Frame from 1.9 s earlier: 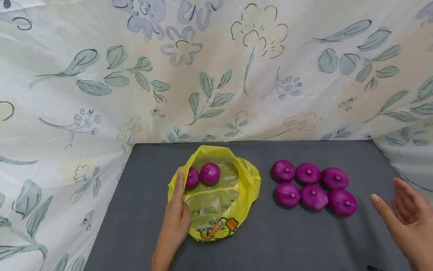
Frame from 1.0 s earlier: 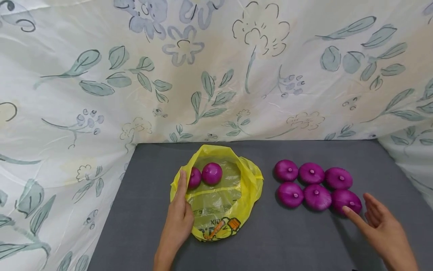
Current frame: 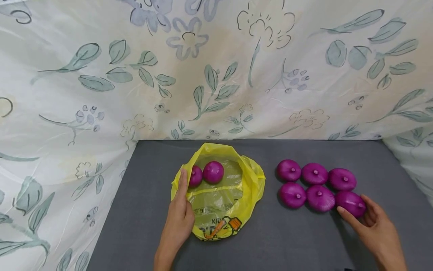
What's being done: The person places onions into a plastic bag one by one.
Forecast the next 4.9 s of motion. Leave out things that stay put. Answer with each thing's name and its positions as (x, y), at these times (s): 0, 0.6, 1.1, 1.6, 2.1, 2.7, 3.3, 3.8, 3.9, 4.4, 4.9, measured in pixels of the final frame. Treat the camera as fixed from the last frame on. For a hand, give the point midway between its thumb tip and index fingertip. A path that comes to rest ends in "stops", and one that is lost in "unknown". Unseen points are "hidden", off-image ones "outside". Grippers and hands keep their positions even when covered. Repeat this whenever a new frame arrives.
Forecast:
purple onion: (350, 204) (349, 204) (350, 204) (356, 200) (354, 192) (352, 186) (341, 179) (337, 174) (335, 172) (324, 168) (313, 166)
right hand: (357, 201) (358, 202) (358, 200) (365, 196) (363, 189) (363, 181) (347, 175) (343, 170) (341, 169) (329, 165) (317, 164)

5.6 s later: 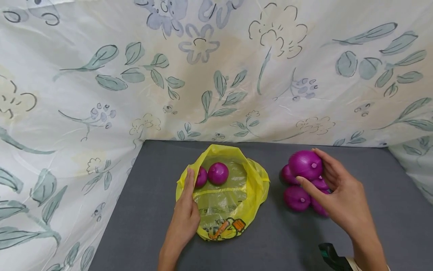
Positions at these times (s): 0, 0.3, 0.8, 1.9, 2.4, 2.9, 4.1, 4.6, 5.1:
purple onion: (305, 166) (298, 164) (290, 163) (266, 167) (255, 171) (247, 172) (237, 176) stops
right hand: (309, 164) (301, 163) (292, 163) (269, 167) (256, 170) (248, 172) (238, 175) stops

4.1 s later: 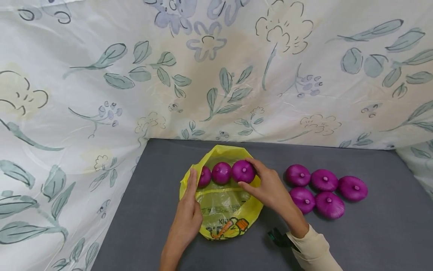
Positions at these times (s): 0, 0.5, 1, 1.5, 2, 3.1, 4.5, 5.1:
left hand: (196, 186) (196, 187) (196, 186) (195, 186) (194, 186) (193, 188) (185, 186) (190, 187)
right hand: (244, 172) (244, 170) (243, 169) (242, 169) (241, 168) (248, 168) (346, 164) (371, 176)

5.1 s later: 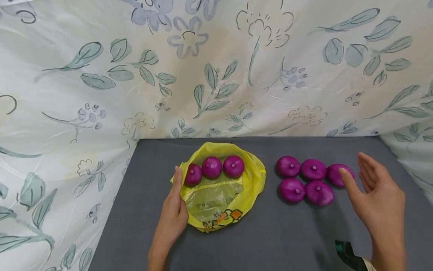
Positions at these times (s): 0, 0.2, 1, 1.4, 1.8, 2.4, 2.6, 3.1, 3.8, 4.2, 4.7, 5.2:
purple onion: (319, 193) (319, 193) (319, 193) (319, 193) (319, 193) (319, 193) (320, 192) (320, 191) (321, 193) (324, 190) (326, 187) (326, 183)
right hand: (355, 161) (354, 167) (342, 181) (332, 188) (327, 189) (324, 189) (323, 189) (322, 190) (323, 192) (326, 189) (327, 185) (328, 180)

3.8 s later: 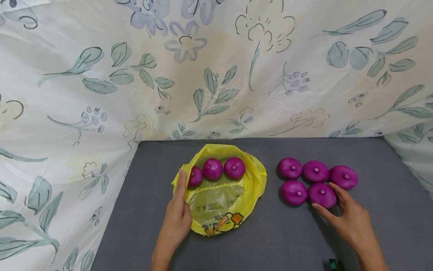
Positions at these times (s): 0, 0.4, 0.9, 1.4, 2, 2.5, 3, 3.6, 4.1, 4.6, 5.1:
purple onion: (323, 196) (325, 193) (328, 190) (328, 186) (324, 182) (320, 178) (308, 175) (297, 173) (290, 172) (274, 167) (261, 165)
right hand: (325, 194) (328, 191) (329, 188) (330, 183) (327, 179) (322, 176) (310, 175) (299, 174) (292, 173) (276, 169) (263, 166)

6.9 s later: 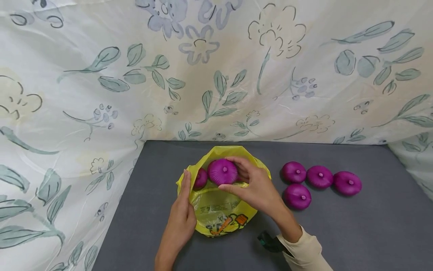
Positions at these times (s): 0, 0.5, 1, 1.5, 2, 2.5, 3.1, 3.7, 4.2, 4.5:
purple onion: (223, 172) (216, 175) (208, 180) (203, 185) (200, 188) (197, 195) (197, 199) stops
right hand: (224, 175) (216, 177) (208, 182) (202, 185) (198, 187) (195, 194) (193, 200) stops

